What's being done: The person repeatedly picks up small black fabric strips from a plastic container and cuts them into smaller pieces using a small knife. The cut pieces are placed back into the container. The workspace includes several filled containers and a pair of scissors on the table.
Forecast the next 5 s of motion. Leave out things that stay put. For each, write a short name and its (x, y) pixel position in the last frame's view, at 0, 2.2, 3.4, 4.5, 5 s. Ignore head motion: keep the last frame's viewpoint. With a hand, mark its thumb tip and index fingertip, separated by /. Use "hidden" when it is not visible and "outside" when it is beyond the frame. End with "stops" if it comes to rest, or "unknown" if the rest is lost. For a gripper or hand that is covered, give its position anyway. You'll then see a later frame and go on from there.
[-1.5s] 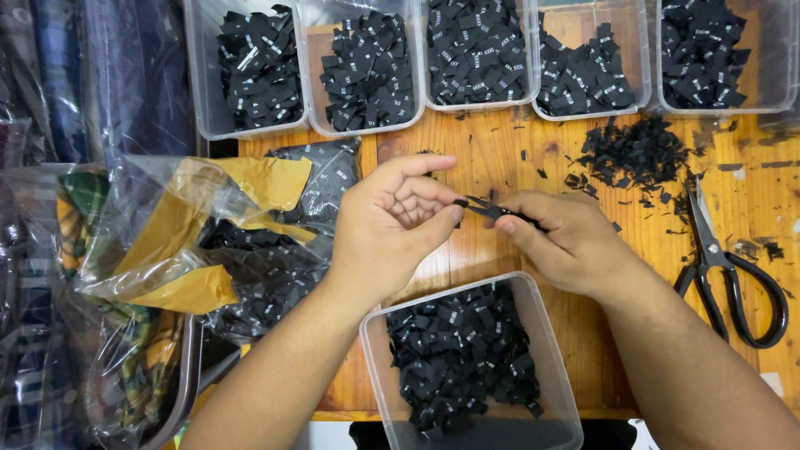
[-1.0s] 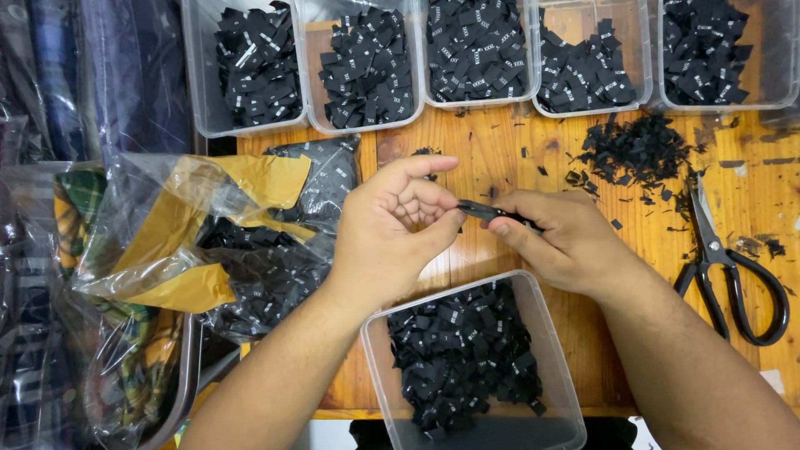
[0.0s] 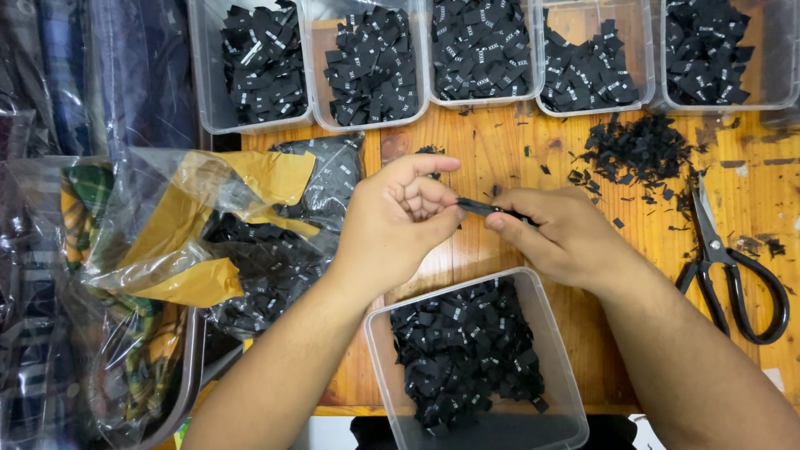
small black thread snips: (496, 211) (514, 183) (514, 195) (543, 234) (567, 208)
clear plastic tub of black labels: (475, 364) (475, 364) (475, 364) (475, 364) (468, 327)
small black fabric label: hidden hidden (499, 309) (467, 265) (506, 225)
left hand: (458, 213)/(458, 164) (550, 404)/(540, 401) (490, 309)/(497, 303) (471, 272)/(455, 267) (472, 272)/(465, 214)
right hand: (496, 210)/(488, 223) (515, 186)/(495, 192) (501, 214)/(486, 204) (508, 250)/(499, 226) (526, 229)/(530, 240)

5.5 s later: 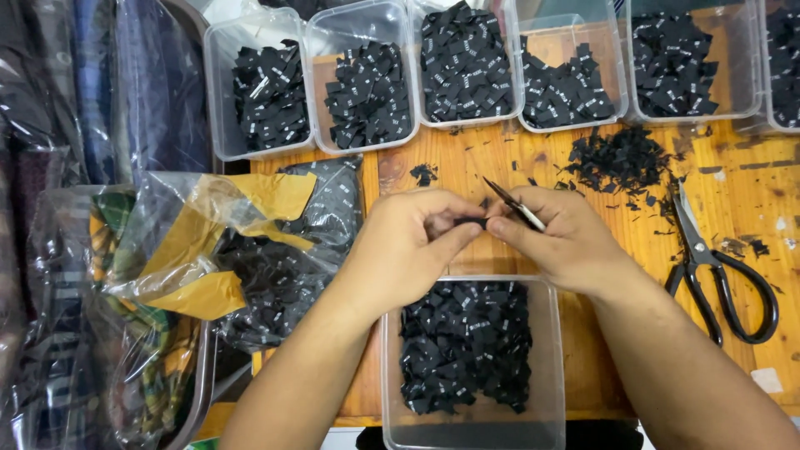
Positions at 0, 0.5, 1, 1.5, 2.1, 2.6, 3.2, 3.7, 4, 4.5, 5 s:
small black thread snips: (515, 205) (486, 218) (479, 198) (473, 208) (472, 207) (471, 208) (471, 207) (497, 184) (505, 198) (505, 179) (506, 190)
small black fabric label: (472, 222) (452, 207) (445, 191) (450, 192) (450, 192) (449, 192) (448, 192) (456, 195) (469, 217) (461, 203) (445, 212)
left hand: (477, 232)/(486, 216) (447, 213)/(448, 197) (444, 197)/(441, 186) (447, 197)/(447, 185) (447, 198)/(447, 188) (446, 197)/(446, 189) (446, 198)/(446, 189) (452, 204)/(452, 177) (467, 221)/(465, 196) (462, 213)/(456, 197) (449, 211)/(436, 202)
right hand: (491, 225)/(488, 226) (496, 218)/(471, 243) (482, 202)/(468, 229) (476, 214)/(470, 233) (476, 214)/(474, 231) (474, 213)/(474, 230) (472, 210)/(473, 229) (507, 191)/(485, 205) (477, 211)/(475, 201) (475, 199)/(474, 200) (484, 210)/(478, 199)

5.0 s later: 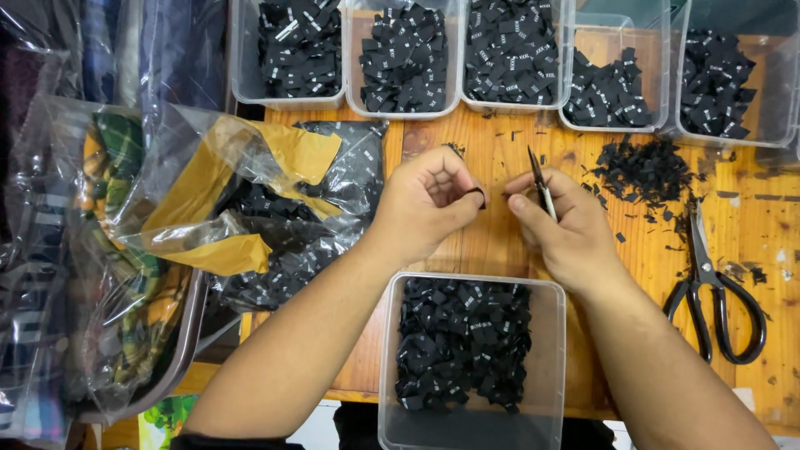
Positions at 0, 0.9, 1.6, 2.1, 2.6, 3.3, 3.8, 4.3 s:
small black thread snips: (541, 185) (548, 188) (524, 208) (518, 210) (518, 207) (528, 191) (522, 189) (563, 176)
small black fabric label: (479, 198) (498, 204) (489, 191) (494, 191) (494, 190) (445, 137) hidden hidden
left hand: (482, 197)/(471, 185) (503, 220)/(505, 185) (484, 197)/(488, 183) (488, 196)/(492, 182) (490, 195)/(493, 182) (434, 147)/(430, 131) (384, 98)/(382, 78) (488, 300)/(489, 310)
right hand: (515, 202)/(510, 190) (505, 204)/(507, 198) (522, 208)/(515, 216) (520, 213)/(514, 220) (519, 213)/(514, 223) (534, 199)/(519, 212) (527, 203)/(514, 208) (576, 190)/(547, 199)

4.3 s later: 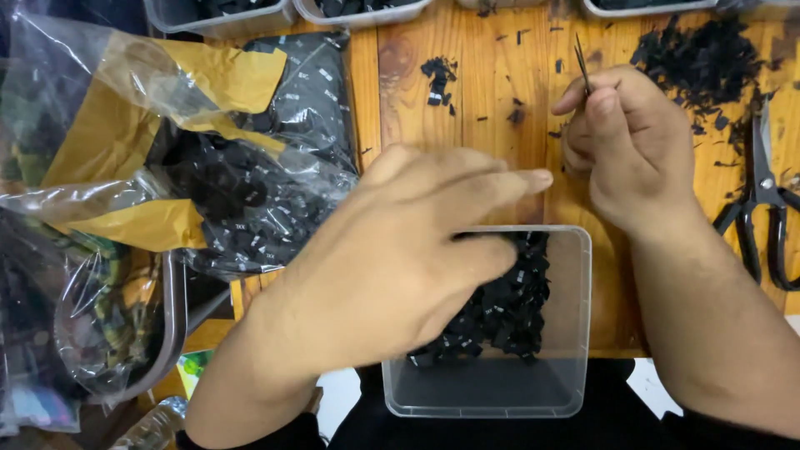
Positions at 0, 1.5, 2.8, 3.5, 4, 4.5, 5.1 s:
small black thread snips: (585, 77) (589, 171) (548, 109) (501, 122) (503, 122) (502, 120) (513, 110)
small black fabric label: hidden hidden (487, 121) (469, 102) (472, 103) stops
left hand: (488, 253)/(490, 265) (528, 266)/(547, 231) (488, 131)/(491, 102) (468, 109)/(471, 99) stops
right hand: (603, 95)/(563, 113) (560, 213)/(537, 177) (549, 106)/(516, 115) (503, 128)/(494, 139) (507, 125)/(494, 142) (505, 123)/(494, 141) (520, 117)/(501, 138)

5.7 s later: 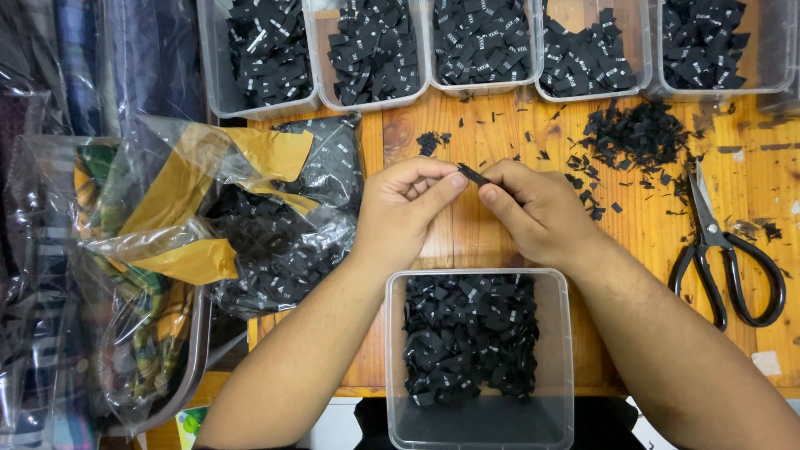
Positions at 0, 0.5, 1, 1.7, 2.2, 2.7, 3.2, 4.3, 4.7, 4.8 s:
small black thread snips: (484, 183) (501, 162) (519, 164) (514, 181) (515, 196) (517, 189) (516, 184) (504, 183) (487, 195) (487, 194)
small black fabric label: (460, 170) (452, 164) (489, 150) (482, 191) (467, 201) (467, 203) (472, 196) (449, 178) stops
left hand: (462, 176)/(461, 166) (446, 173)/(448, 145) (457, 206)/(487, 163) (472, 215)/(478, 175) (456, 201)/(460, 168) (474, 212)/(476, 188) (467, 201)/(466, 187) (444, 181)/(449, 172) stops
right hand: (487, 184)/(480, 198) (507, 172)/(489, 187) (490, 182)/(493, 177) (490, 205)/(492, 202) (483, 214)/(479, 204) (482, 203)/(481, 194) (479, 202)/(481, 186) (495, 184)/(480, 181) (480, 201)/(476, 201) (481, 200)/(477, 200)

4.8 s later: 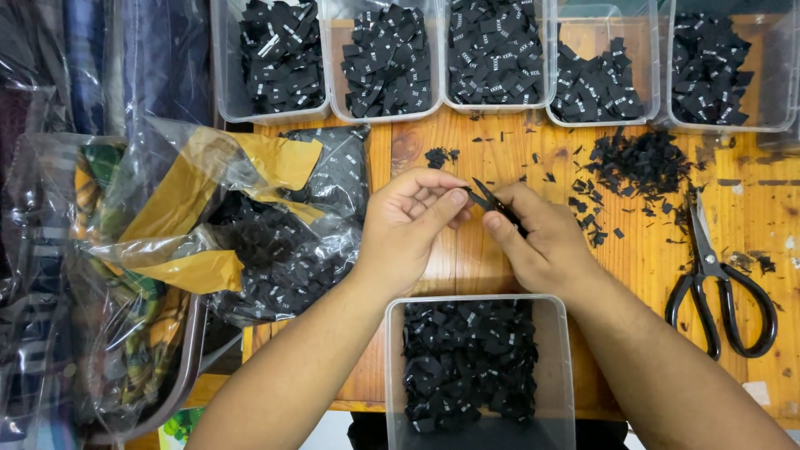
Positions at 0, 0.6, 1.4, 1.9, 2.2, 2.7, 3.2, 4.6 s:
left hand: (459, 193)/(462, 182) (460, 193)/(463, 180) (461, 194)/(460, 180) (464, 198)/(463, 185) (467, 199)/(466, 190) (465, 197)/(463, 188) (455, 193)/(460, 186) (469, 207)/(472, 194)

